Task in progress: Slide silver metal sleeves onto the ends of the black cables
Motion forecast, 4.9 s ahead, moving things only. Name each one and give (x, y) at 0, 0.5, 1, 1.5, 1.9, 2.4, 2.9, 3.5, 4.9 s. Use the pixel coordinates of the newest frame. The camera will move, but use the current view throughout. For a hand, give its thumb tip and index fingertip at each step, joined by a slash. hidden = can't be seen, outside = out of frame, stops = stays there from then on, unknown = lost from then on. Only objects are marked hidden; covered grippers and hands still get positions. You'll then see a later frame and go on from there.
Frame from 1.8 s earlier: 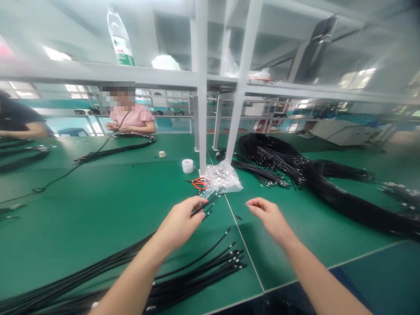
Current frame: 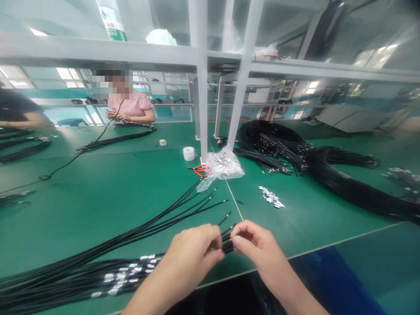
black cable: (115, 273) (153, 255) (146, 257) (126, 272) (126, 274) (118, 275) (100, 281) (12, 310) hidden
silver metal sleeve: hidden hidden (261, 188) (243, 232) (238, 242) (231, 238) (227, 239) hidden hidden
left hand: (217, 253)/(216, 254) (222, 235)/(222, 242) (224, 236)/(230, 235) (226, 241)/(240, 242) (223, 246)/(240, 246) (219, 242)/(228, 234) (221, 245)/(229, 237) (142, 263)/(147, 263) (194, 200)/(201, 190)
right hand: (232, 235)/(233, 241) (261, 191)/(259, 194) (256, 199)/(256, 201) (246, 231)/(245, 233) (241, 239)/(241, 241) (232, 238)/(232, 239) (230, 232)/(231, 238) (235, 228)/(238, 238) (255, 184)/(255, 187)

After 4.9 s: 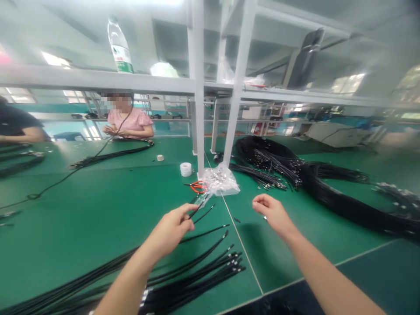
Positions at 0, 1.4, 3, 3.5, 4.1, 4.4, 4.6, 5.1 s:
black cable: (112, 265) outside (139, 279) (103, 312) outside outside outside outside
silver metal sleeve: hidden hidden hidden (233, 256) (231, 268) (224, 273) (222, 277) (217, 276)
left hand: (192, 220)/(199, 209) (215, 275)/(224, 255) (218, 266)/(221, 271) (217, 269)/(229, 266) (215, 277)/(229, 277) (214, 279)/(222, 263) (215, 280)/(222, 270) (205, 284)/(205, 286)
right hand: (253, 202)/(253, 204) (226, 267)/(228, 269) (250, 196)/(252, 195) (238, 252)/(234, 260) (235, 263)/(231, 268) (228, 267)/(224, 275) (222, 272)/(218, 278) (216, 272)/(221, 277)

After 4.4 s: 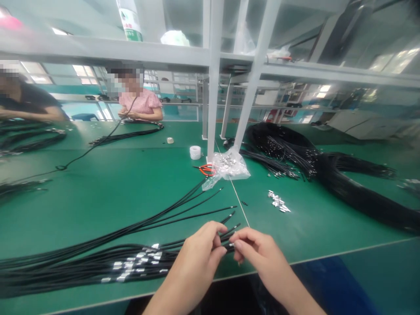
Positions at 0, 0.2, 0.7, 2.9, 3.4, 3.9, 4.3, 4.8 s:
black cable: (118, 264) (114, 265) (73, 274) hidden hidden hidden hidden hidden
black cable: hidden hidden hidden (70, 288) (139, 254) (143, 255) (150, 251) (124, 258)
silver metal sleeve: hidden hidden hidden hidden (253, 224) (255, 229) (243, 236) (233, 232)
left hand: (221, 248)/(230, 237) (223, 249)/(230, 242) (213, 252)/(213, 253) (222, 251)/(225, 245) (229, 235)/(239, 235) (227, 233)/(234, 234) (228, 236)/(237, 234) (232, 234)/(235, 237)
right hand: (235, 240)/(231, 246) (230, 244)/(226, 248) (224, 243)/(228, 247) unknown

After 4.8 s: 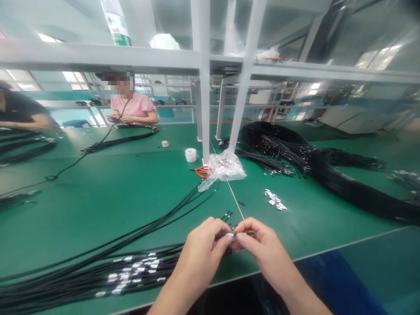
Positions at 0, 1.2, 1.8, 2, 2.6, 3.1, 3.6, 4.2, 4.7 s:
black cable: (118, 271) (154, 253) (140, 261) (140, 262) (134, 265) (45, 307) hidden hidden hidden
black cable: hidden hidden hidden hidden hidden hidden (86, 254) (143, 199) (141, 250)
silver metal sleeve: hidden (271, 201) (253, 237) (255, 235) (232, 242) hidden hidden hidden hidden
left hand: (229, 237)/(232, 240) (230, 238)/(236, 241) (232, 245)/(239, 238) (232, 245)/(239, 237) (224, 244)/(234, 229) (202, 260)/(201, 255) (171, 214)/(171, 215) (158, 185)/(160, 185) (213, 218)/(218, 206)
right hand: (237, 233)/(237, 234) (271, 201)/(269, 201) (259, 238)/(257, 238) (259, 236)/(256, 235) (234, 241)/(232, 236) (241, 241)/(243, 244) (263, 209)/(261, 207) (262, 189)/(265, 187) (262, 190)/(261, 192)

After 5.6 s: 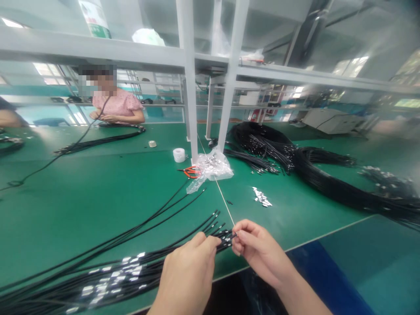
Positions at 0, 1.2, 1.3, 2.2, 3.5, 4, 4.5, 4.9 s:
black cable: (115, 273) (124, 270) (135, 265) (119, 273) (82, 289) outside outside hidden
silver metal sleeve: hidden hidden hidden (241, 218) (218, 234) hidden hidden hidden
left hand: (209, 247)/(221, 247) (210, 245)/(214, 242) (214, 236)/(218, 245) (218, 232)/(229, 231) (213, 242)/(222, 225) (228, 250)/(225, 249) (112, 294)/(113, 297) (172, 195)/(167, 195)
right hand: (239, 233)/(237, 232) (218, 237)/(216, 240) (231, 218)/(224, 215) (242, 213)/(243, 217) (216, 235)/(221, 240) unknown

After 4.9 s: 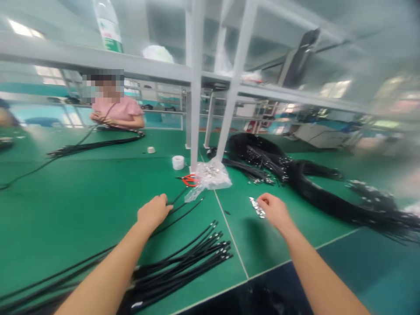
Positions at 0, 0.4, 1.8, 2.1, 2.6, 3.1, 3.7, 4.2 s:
black cable: (95, 256) (133, 221) (113, 303) (110, 298) (105, 295) (136, 273) (146, 266) (110, 289)
silver metal sleeve: hidden hidden (236, 246) (233, 247) (219, 252) hidden hidden hidden
left hand: (173, 203)/(167, 203) (165, 195)/(163, 196) (213, 262)/(227, 259) (212, 257)/(221, 260) (214, 254)/(220, 247) (204, 263)/(206, 259) (216, 248)/(219, 252) (217, 249)/(225, 254)
right hand: (259, 200)/(259, 205) (252, 193)/(254, 192) (238, 244)/(240, 248) (234, 246)/(237, 251) (226, 247)/(225, 246) (227, 243)/(228, 252) (253, 197)/(256, 198) (259, 200)/(257, 201)

